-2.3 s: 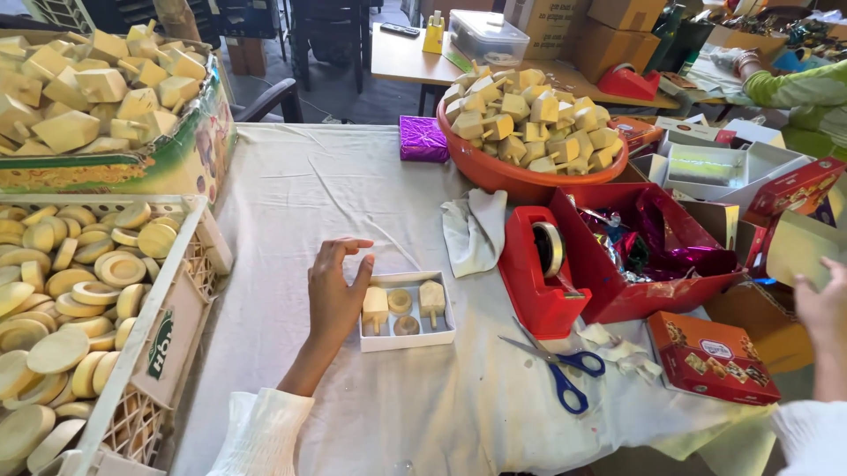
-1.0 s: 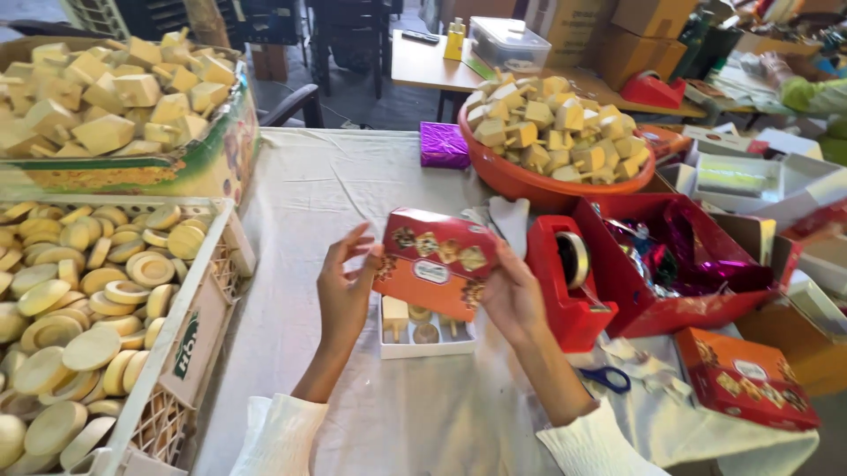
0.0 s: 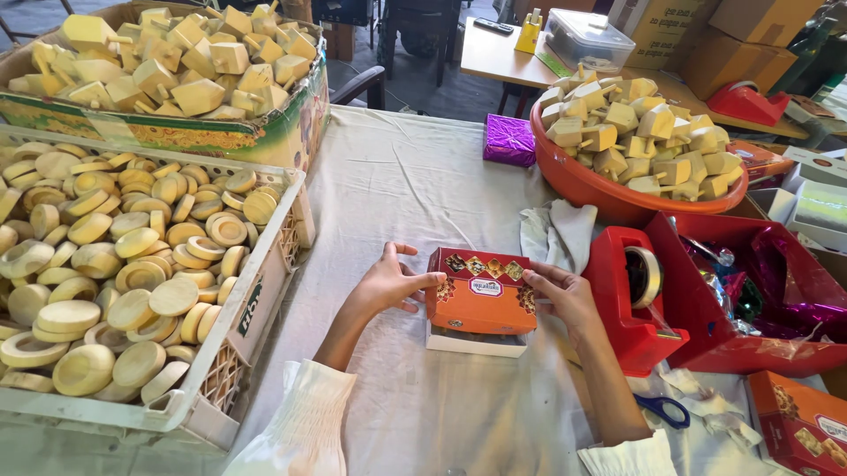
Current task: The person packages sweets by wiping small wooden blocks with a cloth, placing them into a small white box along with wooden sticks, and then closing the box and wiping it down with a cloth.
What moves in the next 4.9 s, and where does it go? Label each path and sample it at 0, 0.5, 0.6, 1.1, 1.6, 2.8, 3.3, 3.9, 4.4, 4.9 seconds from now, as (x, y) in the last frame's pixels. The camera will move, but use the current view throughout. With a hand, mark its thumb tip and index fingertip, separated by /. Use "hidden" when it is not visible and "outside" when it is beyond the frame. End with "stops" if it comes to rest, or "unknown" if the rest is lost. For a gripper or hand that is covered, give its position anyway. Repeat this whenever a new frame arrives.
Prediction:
red and orange printed box lid: (482, 290) (481, 299) (481, 300) (478, 306) (474, 312) (465, 325) (465, 325) (470, 338) (500, 284) (494, 286)
white wiping cloth: (557, 234) (557, 234) (557, 234) (557, 234) (557, 234) (552, 236) (514, 251) (458, 292) (456, 286) (449, 295)
left hand: (442, 277)/(410, 252) (439, 286)/(409, 263) (439, 287)/(409, 264) (436, 294)/(410, 271) (435, 300)/(412, 276) (418, 222)/(410, 223) (483, 299)/(472, 262) (439, 332)/(442, 286) (464, 352)/(439, 252) (455, 348)/(434, 252)
right hand: (530, 273)/(526, 264) (524, 280)/(522, 275) (523, 281)/(521, 277) (518, 289)/(515, 284) (514, 292)/(512, 287) (536, 279)/(535, 270) (577, 215)/(577, 195) (458, 302)/(460, 288) (461, 320)/(450, 283) (465, 320)/(449, 287)

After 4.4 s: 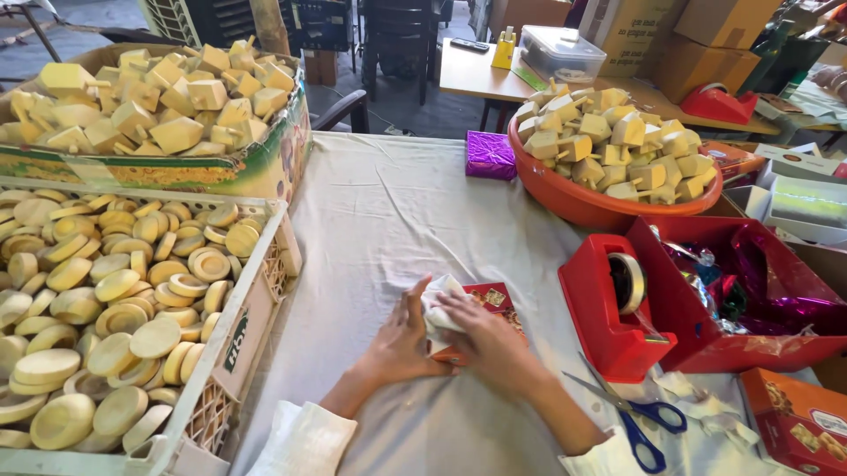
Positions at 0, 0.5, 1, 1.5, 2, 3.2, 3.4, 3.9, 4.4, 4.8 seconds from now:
red and orange printed box lid: (484, 307) (479, 307) (479, 319) (477, 319) (481, 316) (452, 323) (469, 313) (457, 327) (463, 321) (443, 267)
white wiping cloth: (442, 308) (438, 318) (434, 329) (426, 329) (432, 315) (453, 298) (427, 326) (476, 307) (504, 282) (504, 298)
left hand: (456, 374)/(424, 273) (447, 370)/(420, 273) (439, 363)/(430, 284) (438, 363)/(434, 289) (442, 368)/(429, 280) (450, 371)/(416, 273) (447, 371)/(421, 275) (449, 372)/(416, 275) (450, 370)/(422, 272) (453, 314)/(390, 252)
right hand: (450, 341)/(437, 304) (454, 341)/(436, 309) (442, 350)/(428, 322) (439, 354)/(424, 319) (443, 347)/(428, 311) (467, 322)/(463, 290) (440, 345)/(419, 313) (503, 322)/(477, 314) (519, 289)/(509, 271) (521, 260)/(488, 259)

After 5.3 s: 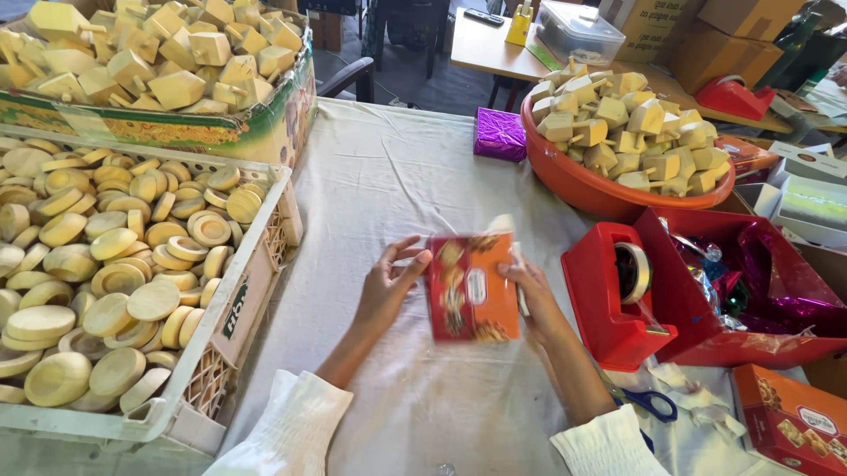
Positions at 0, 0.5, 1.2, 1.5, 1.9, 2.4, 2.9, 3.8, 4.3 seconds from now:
red and orange printed box lid: (472, 288) (463, 335) (462, 299) (463, 303) (474, 292) (471, 292) (471, 302) (463, 302) (463, 299)
white wiping cloth: (504, 235) (472, 280) (473, 264) (468, 269) (427, 290) (462, 328) (535, 197) (556, 226) (556, 226)
left hand: (424, 256)/(420, 239) (438, 305)/(432, 272) (441, 286)/(416, 257) (449, 307)/(413, 255) (445, 339)/(425, 249) (448, 338)/(424, 249) (452, 349)/(429, 253) (443, 439)/(445, 390) (450, 474)/(441, 463)
right hand: (505, 268)/(493, 257) (471, 293)/(468, 289) (489, 291)/(477, 257) (486, 294)/(471, 266) (446, 322)/(428, 290) (484, 347)/(479, 333) (537, 213)/(531, 189) (461, 312)/(462, 274) (462, 310)/(462, 270)

